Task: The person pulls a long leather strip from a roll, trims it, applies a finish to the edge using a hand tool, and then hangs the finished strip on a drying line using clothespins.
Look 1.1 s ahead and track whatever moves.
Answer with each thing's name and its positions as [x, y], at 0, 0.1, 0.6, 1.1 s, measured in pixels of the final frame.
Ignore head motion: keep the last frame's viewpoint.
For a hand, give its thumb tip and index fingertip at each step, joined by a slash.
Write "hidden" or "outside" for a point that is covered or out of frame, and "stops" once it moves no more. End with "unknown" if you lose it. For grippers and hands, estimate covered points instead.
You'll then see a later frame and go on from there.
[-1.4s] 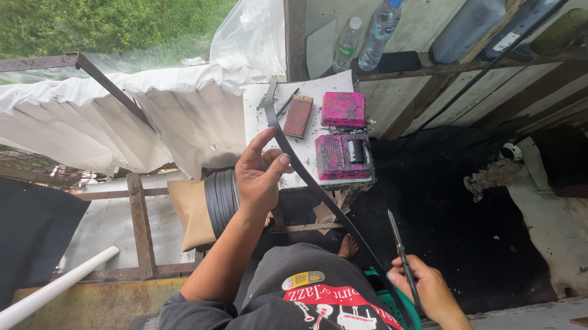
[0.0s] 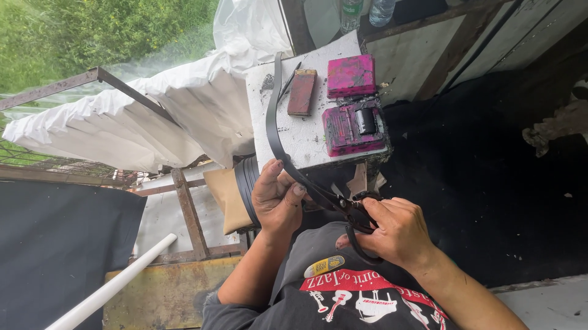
left hand: [300, 188]/[277, 162] [301, 187]/[278, 163] [302, 190]/[288, 168] [304, 190]/[283, 167]

